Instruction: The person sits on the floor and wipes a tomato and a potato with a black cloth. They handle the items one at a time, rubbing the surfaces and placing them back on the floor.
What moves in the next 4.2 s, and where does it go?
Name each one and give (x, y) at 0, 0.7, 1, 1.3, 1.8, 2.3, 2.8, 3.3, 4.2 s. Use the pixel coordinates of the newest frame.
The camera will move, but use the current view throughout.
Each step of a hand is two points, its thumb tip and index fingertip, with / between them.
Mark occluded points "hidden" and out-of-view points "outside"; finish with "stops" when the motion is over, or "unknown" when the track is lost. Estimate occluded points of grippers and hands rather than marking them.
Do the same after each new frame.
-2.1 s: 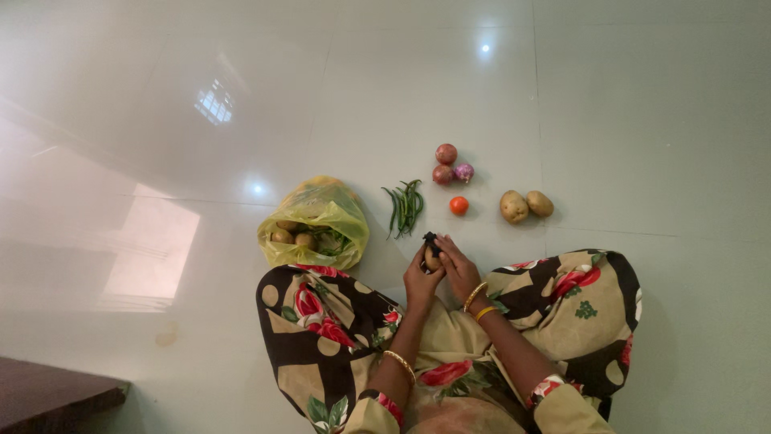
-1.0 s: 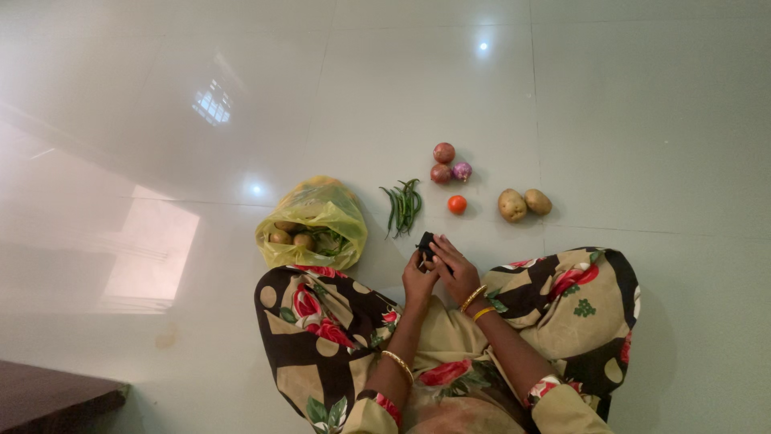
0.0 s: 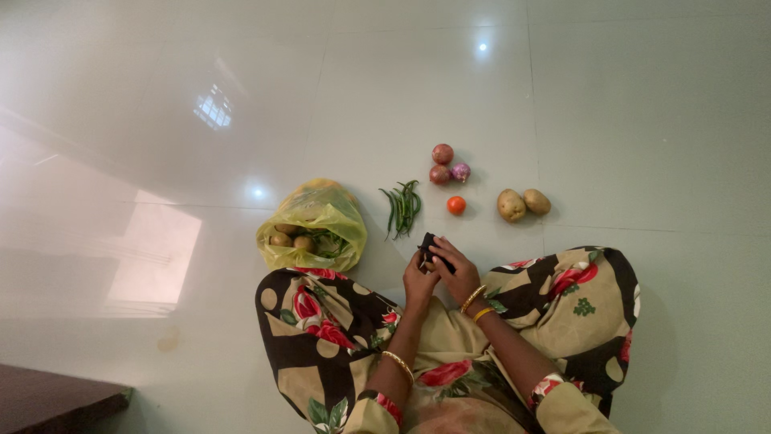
black cloth: (429, 246) (425, 250) (437, 241) (432, 242) (444, 238) (421, 252) (427, 243) (441, 243) (443, 242)
right hand: (436, 260)/(433, 248) (434, 262)/(428, 248) (445, 249)/(442, 237) (439, 255)/(437, 237) (455, 243)/(447, 239) (430, 263)/(423, 251) (438, 257)/(431, 243) (450, 247)/(442, 239) (453, 244)/(442, 239)

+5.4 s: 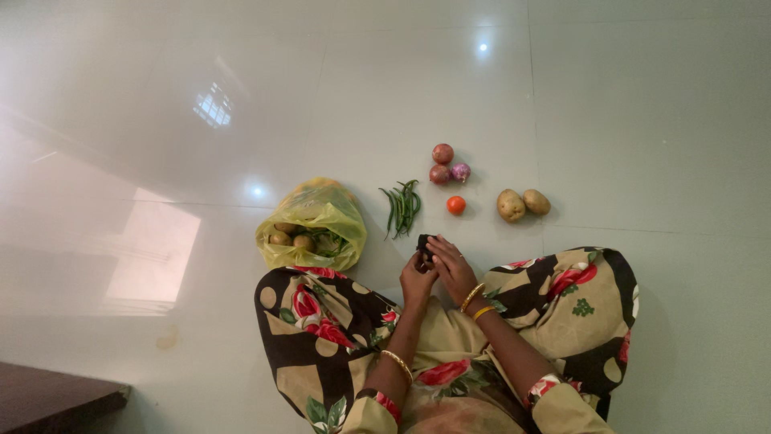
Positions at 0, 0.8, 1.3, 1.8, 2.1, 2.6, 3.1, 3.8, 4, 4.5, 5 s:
black cloth: (424, 246) (426, 241) (424, 247) (430, 244) (428, 251) (441, 246) (430, 254) (431, 252) (444, 248) (441, 247) (430, 257)
left hand: (438, 262)/(428, 252) (440, 261)/(426, 248) (440, 264)/(429, 253) (443, 263)/(431, 250) (443, 264)/(433, 252) (451, 265)/(434, 245) (446, 264)/(433, 251) (447, 262)/(434, 251) (454, 268)/(438, 249) (454, 266)/(442, 249) (447, 262)/(437, 256)
right hand: (436, 258)/(429, 244) (439, 255)/(432, 242) (436, 257)/(429, 248) (438, 254)/(430, 245) (437, 257)/(430, 248) (452, 248)/(443, 240) (440, 254)/(433, 245) (440, 253)/(434, 245) (452, 245)/(444, 242) (449, 249)/(443, 243) (438, 257)/(431, 249)

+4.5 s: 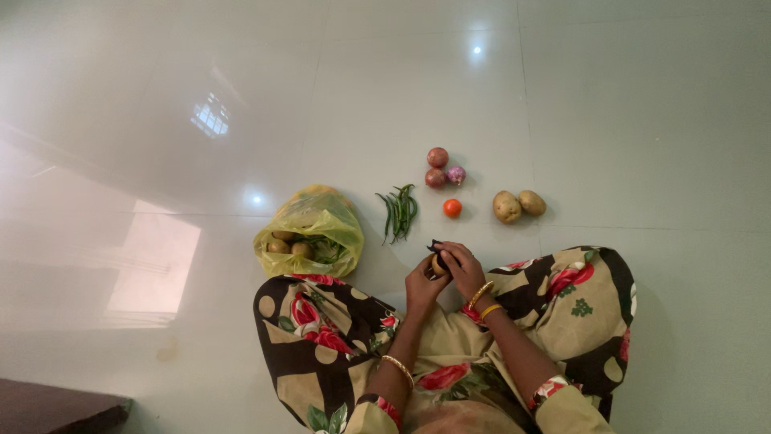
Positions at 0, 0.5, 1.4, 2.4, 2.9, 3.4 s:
black cloth: (437, 251) (427, 261) (437, 250) (426, 262) (440, 247) (443, 246)
right hand: (445, 253)/(439, 247) (434, 261)/(428, 254) (448, 252)/(438, 246) (434, 263)/(428, 258) (453, 247)/(444, 246) (455, 246)/(443, 242)

